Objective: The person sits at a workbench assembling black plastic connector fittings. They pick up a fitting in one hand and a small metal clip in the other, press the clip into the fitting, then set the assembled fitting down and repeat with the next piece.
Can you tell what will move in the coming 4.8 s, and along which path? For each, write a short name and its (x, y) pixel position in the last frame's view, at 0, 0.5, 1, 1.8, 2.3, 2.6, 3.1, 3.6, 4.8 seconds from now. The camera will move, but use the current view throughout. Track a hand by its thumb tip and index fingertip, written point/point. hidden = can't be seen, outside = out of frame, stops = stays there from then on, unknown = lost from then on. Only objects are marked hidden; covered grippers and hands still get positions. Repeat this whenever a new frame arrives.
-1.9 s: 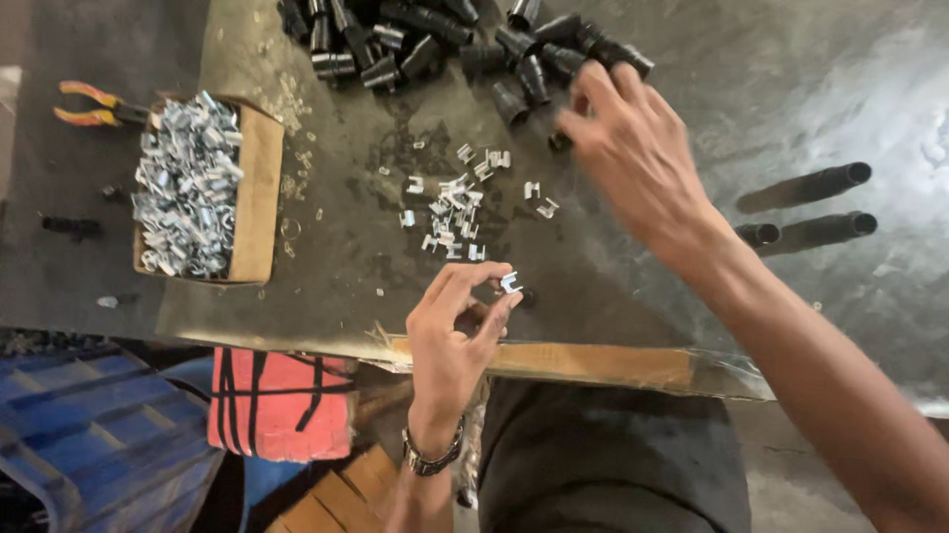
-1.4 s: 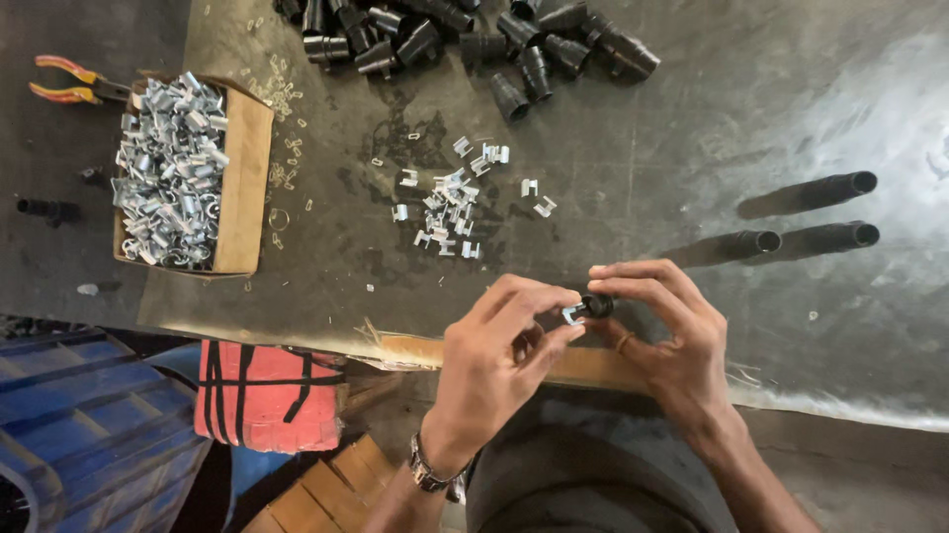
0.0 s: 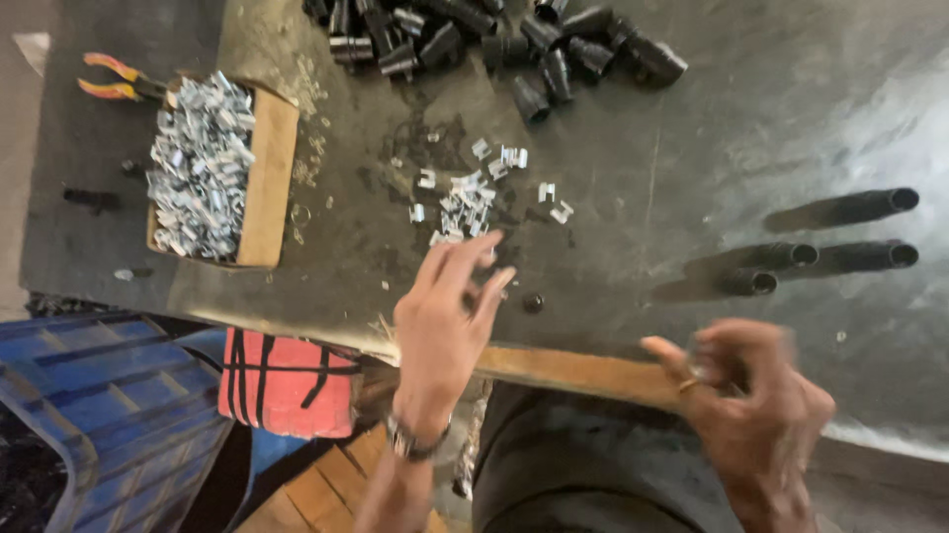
black plastic fitting: (744, 281) (744, 281) (744, 281) (744, 281) (744, 281) (744, 281) (744, 281) (744, 281) (814, 210)
black plastic fitting: (655, 61) (644, 109) (653, 319) (630, 347) (679, 331) (692, 314) (731, 314) (696, 327) (866, 225)
black plastic fitting: (869, 206) (869, 206) (869, 206) (869, 206) (869, 206) (869, 206) (869, 206) (869, 206) (883, 172)
black plastic fitting: (870, 256) (870, 256) (870, 256) (870, 256) (870, 256) (870, 256) (870, 256) (870, 256) (899, 212)
black plastic fitting: (781, 258) (781, 258) (781, 258) (781, 258) (781, 258) (781, 258) (781, 258) (781, 258) (827, 178)
small metal clip: (562, 212) (540, 257) (557, 295) (612, 351) hidden hidden hidden hidden hidden
left hand: (510, 273)/(499, 234) (543, 268)/(538, 248) (568, 314)/(568, 283) (621, 363)/(609, 338) (655, 345)/(653, 317) (655, 345)/(655, 302) (704, 342)/(706, 294) (678, 343)/(689, 298) (798, 241)/(814, 136)
right hand: (657, 338)/(714, 331) (642, 136)/(658, 95) (636, 332)/(666, 301) (614, 355)/(642, 337) (656, 341)/(679, 305) (665, 351)/(715, 298) (699, 362)/(766, 316) (694, 374)/(732, 323) (803, 263)/outside

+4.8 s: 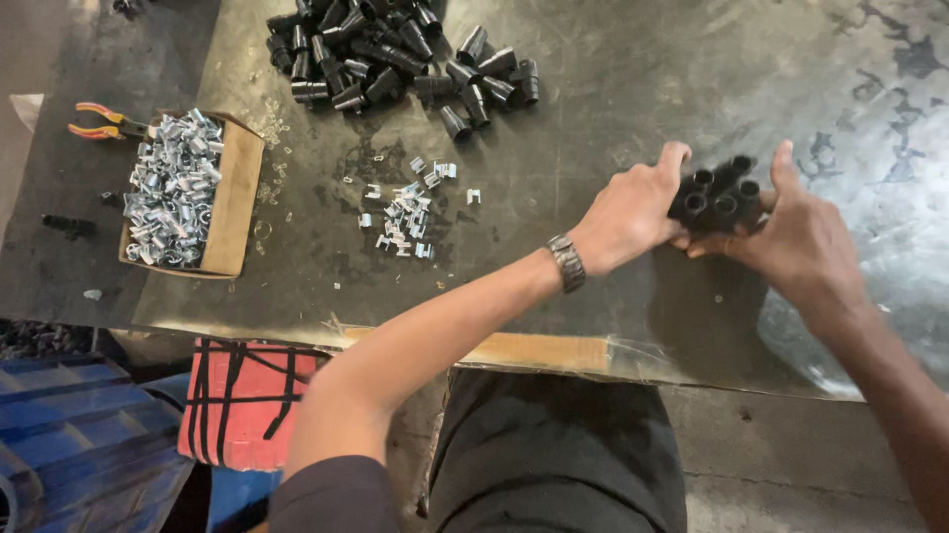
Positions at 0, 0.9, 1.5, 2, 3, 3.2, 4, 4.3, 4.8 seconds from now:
black plastic fitting: (747, 201) (739, 183) stops
black plastic fitting: (501, 92) (499, 124) (529, 245) (545, 289) (569, 292) (551, 295) (624, 260) (620, 242) (620, 242)
black plastic fitting: (528, 80) (522, 106) (545, 242) (569, 248) (569, 248) (569, 248) (569, 248) (569, 248) (559, 307)
small metal clip: (474, 195) (471, 196) (491, 250) (511, 305) (567, 304) (551, 309) hidden hidden hidden
small metal clip: hidden hidden (446, 170) (446, 170) (446, 170) (446, 170) (446, 170) (446, 170) (471, 262)
left hand: (686, 235)/(681, 149) (466, 203)/(461, 188) (462, 280)/(453, 270) (519, 324)/(504, 294) (514, 321)/(498, 270) (545, 331)/(537, 292) (457, 272)/(443, 240) (445, 207)/(435, 180) (480, 278)/(474, 259)
right hand: (699, 256)/(804, 147) (505, 153)/(493, 113) (546, 277)/(535, 231) (546, 323)/(550, 281) (572, 325)/(572, 287) (564, 333)/(564, 292) (626, 293)/(638, 254) (579, 295)/(614, 241) (550, 331)/(563, 282)

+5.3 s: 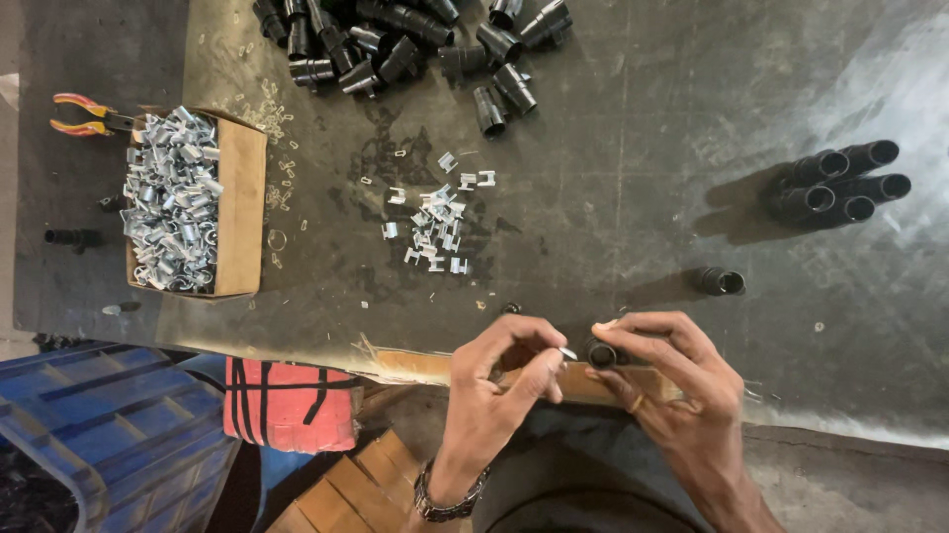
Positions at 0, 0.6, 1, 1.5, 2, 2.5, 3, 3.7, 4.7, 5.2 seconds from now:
black plastic fitting: (603, 355) (593, 352) (595, 352) (595, 347) (688, 286) stops
black plastic fitting: (489, 111) (489, 111) (489, 111) (489, 111) (489, 111) (489, 111) (521, 247) (515, 289) stops
black plastic fitting: (515, 89) (515, 89) (515, 89) (515, 89) (515, 89) (515, 89) (536, 230) (550, 282) stops
black plastic fitting: (544, 22) (544, 22) (544, 22) (544, 22) (544, 22) (544, 22) (544, 198) (591, 253) (609, 371) (602, 365)
small metal clip: (486, 178) (486, 178) (486, 178) (486, 178) (486, 178) (486, 178) (491, 263) (509, 321) (585, 378) (590, 366)
left hand: (553, 353)/(559, 339) (575, 357)/(559, 347) (580, 370)/(578, 341) (599, 383)/(596, 318) (677, 321)/(663, 250) (494, 206)/(482, 156) (496, 273)/(488, 248) (514, 323)/(494, 317) (590, 390)/(580, 357) (599, 385)/(589, 356)
right hand: (599, 373)/(602, 326) (605, 375)/(597, 322) (612, 377)/(600, 323) (616, 368)/(612, 320) (709, 340)/(763, 330) (532, 200)/(521, 144) (547, 271)/(523, 212) (619, 290)/(598, 232) (606, 391)/(607, 350) (600, 366)/(607, 332)

